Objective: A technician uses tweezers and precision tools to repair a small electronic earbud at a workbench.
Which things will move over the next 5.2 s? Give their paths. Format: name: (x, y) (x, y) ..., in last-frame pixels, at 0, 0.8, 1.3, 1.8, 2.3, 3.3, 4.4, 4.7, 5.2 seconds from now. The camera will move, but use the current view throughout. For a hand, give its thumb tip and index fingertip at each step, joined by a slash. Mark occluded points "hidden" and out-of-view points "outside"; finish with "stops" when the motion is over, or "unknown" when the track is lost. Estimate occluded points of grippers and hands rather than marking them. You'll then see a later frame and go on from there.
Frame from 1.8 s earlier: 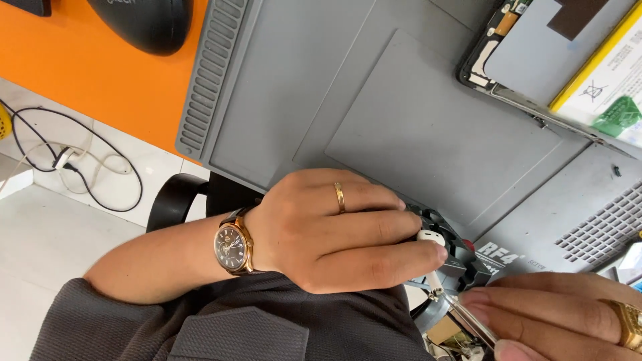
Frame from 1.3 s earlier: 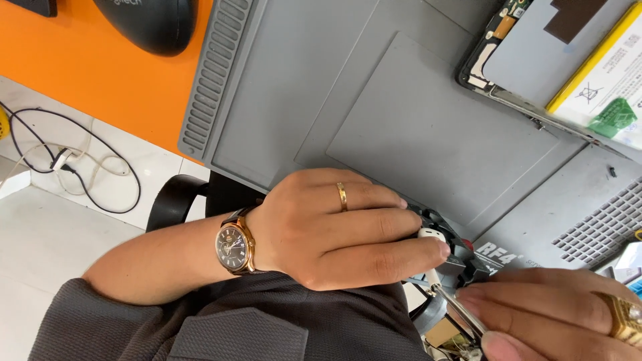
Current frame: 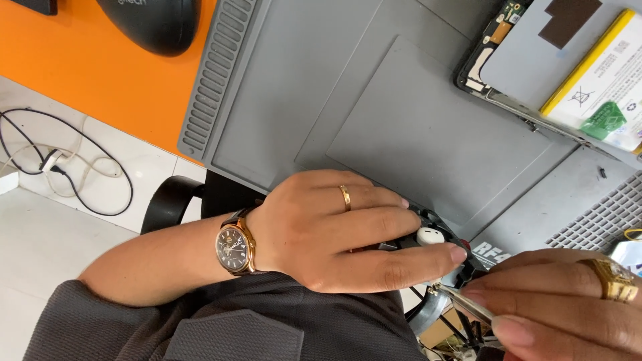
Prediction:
white earbud: (430, 239) (430, 241) (429, 241) (427, 247) (427, 250) (427, 252) (452, 247) (459, 241) (456, 242)
metal tweezers: (471, 306) (477, 307) (467, 315) (509, 318) (510, 316) (499, 316) (632, 318) (621, 314) (607, 312)
gray clamp jig with red knobs: (441, 239) (443, 240) (440, 239) (433, 241) (425, 240) (426, 239) (460, 252) (465, 248) (462, 247)
left hand: (428, 240)/(453, 254) (421, 249)/(452, 256) (422, 250)/(451, 258) (423, 274)/(450, 267) (425, 278)/(446, 267) (418, 286)/(448, 268) (455, 293)/(458, 266) (464, 288)/(463, 263) (466, 285)/(460, 262)
right hand: outside/(495, 321) (516, 360)/(503, 317) outside/(483, 329) (532, 353)/(547, 322) (550, 349)/(544, 318) (548, 350)/(532, 316) (620, 338)/(544, 292) (629, 360)/(557, 313) outside/(563, 323)

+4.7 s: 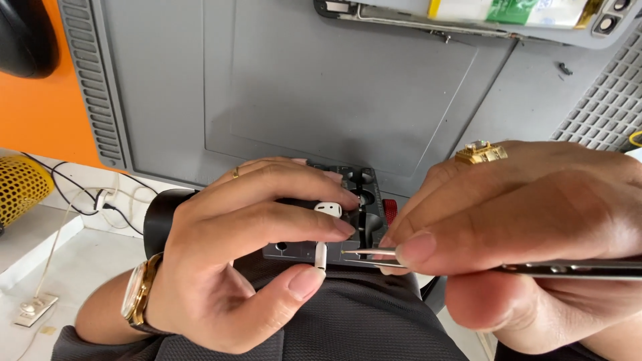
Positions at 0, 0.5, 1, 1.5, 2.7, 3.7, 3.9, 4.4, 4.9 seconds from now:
white earbud: (327, 213) (330, 214) (331, 214) (329, 212) (313, 218) (318, 230) (325, 240) (319, 236) (295, 200)
metal tweezers: (512, 267) (511, 265) (506, 260) (508, 259) (494, 270) (548, 283) (524, 259) outside (460, 174)
gray clamp jig with red knobs: (336, 219) (339, 218) (336, 218) (339, 217) (315, 224) (316, 233) (323, 232) (312, 232) (296, 208)
left hand: (311, 267)/(341, 235) (324, 262)/(343, 234) (322, 267)/(344, 234) (322, 260)/(340, 230) (319, 243)/(336, 210) (305, 308)/(269, 207) (338, 264)/(331, 219) (336, 257)/(324, 230) (316, 246)/(300, 219)
right hand: (513, 324)/(447, 275) (537, 338)/(467, 286) (537, 320)/(471, 272) (549, 319)/(478, 267) (479, 297)/(423, 248) (458, 288)/(427, 230) (484, 285)/(437, 220) (522, 329)/(499, 275) (380, 216)/(397, 164)

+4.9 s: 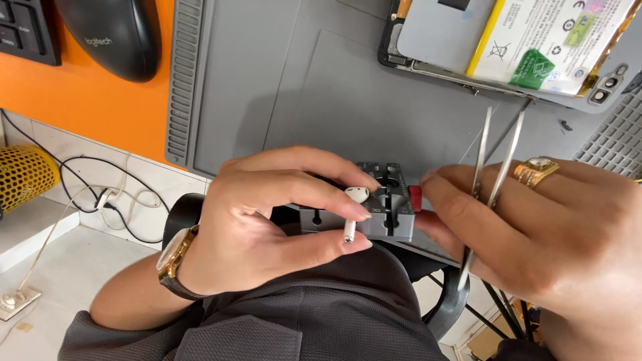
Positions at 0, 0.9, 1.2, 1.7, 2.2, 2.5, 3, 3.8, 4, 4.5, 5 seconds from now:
white earbud: (355, 201) (358, 197) (360, 199) (368, 193) (359, 275) (511, 325) (511, 321) (511, 315) (511, 314) (529, 331) (547, 316)
metal tweezers: (485, 196) (472, 195) (474, 191) (468, 190) (534, 226) outside outside outside outside outside outside
gray clamp jig with red knobs: (363, 205) (370, 204) (373, 204) (377, 205) (371, 236) hidden hidden hidden hidden hidden hidden
left hand: (367, 241)/(362, 215) (371, 233)/(363, 222) (372, 230)/(364, 218) (374, 214)/(364, 200) (343, 295)/(341, 260) outside/(534, 346) outside/(595, 349) (546, 360)/(570, 343) outside/(549, 329) outside/(543, 336) (523, 345)/(545, 346)
right hand: (417, 224)/(431, 184) (424, 213)/(425, 179) (418, 223)/(425, 182) (423, 206)/(432, 190) (446, 273)/(448, 189) (487, 341)/(531, 324) (497, 343)/(544, 319) (492, 322)/(514, 318) (495, 338)/(532, 309) (522, 338)/(533, 297) (549, 311)/(564, 285)

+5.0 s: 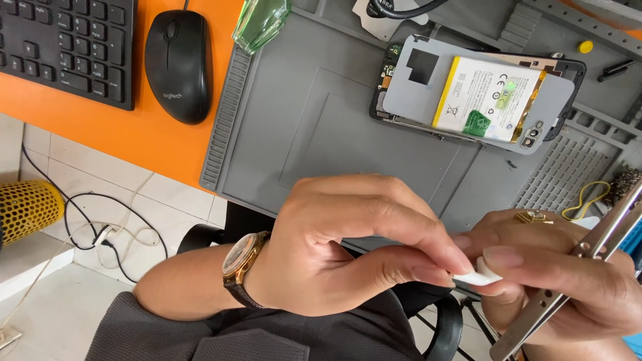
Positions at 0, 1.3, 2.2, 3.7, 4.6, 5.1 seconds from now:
white earbud: (480, 274) (473, 265) (480, 277) (468, 276) (492, 279) (417, 241)
metal tweezers: (577, 271) (572, 286) hidden (553, 278) (552, 270) (520, 266)
left hand: (451, 271)/(459, 264) (447, 268)/(449, 262) (442, 273)/(477, 265) (443, 269)/(450, 248) (463, 296)/(472, 261) (412, 238)/(405, 228)
right hand: (489, 281)/(497, 262) (472, 298)/(493, 255) (498, 291)/(493, 240) (455, 278)/(471, 249) (470, 300)/(461, 248) (420, 253)/(440, 224)

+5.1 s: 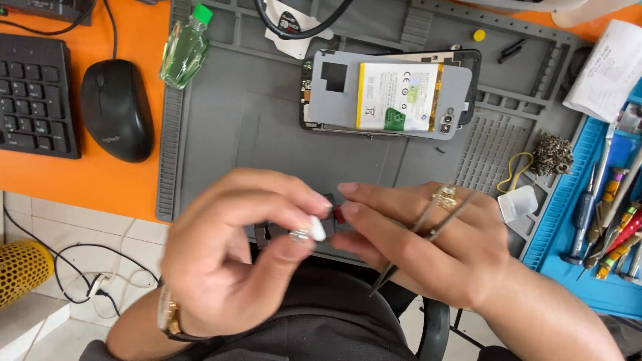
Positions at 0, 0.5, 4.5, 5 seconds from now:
white earbud: (311, 231) (258, 151) hidden hidden
metal tweezers: (421, 239) (369, 241) hidden hidden
left hand: (300, 229)/(304, 221) (263, 153)/(253, 140) unknown
right hand: (336, 242)/(350, 213) (322, 253)/(327, 250) outside outside

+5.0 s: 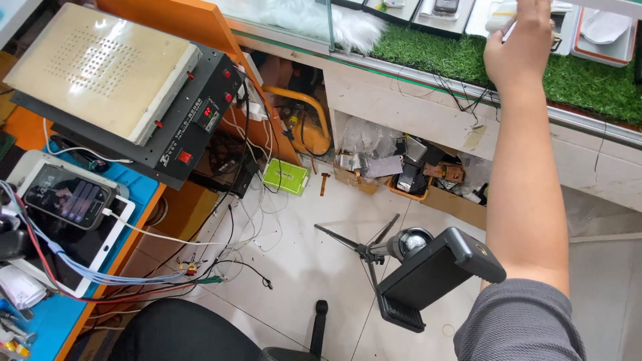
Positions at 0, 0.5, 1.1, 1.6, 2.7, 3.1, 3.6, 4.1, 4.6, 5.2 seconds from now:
white charging case with rubber-banded paper: (502, 20) outside (476, 28) hidden outside outside outside outside outside outside
right hand: (504, 34)/outside outside (462, 40)/(487, 2) (429, 350)/(413, 303) outside outside outside outside outside outside

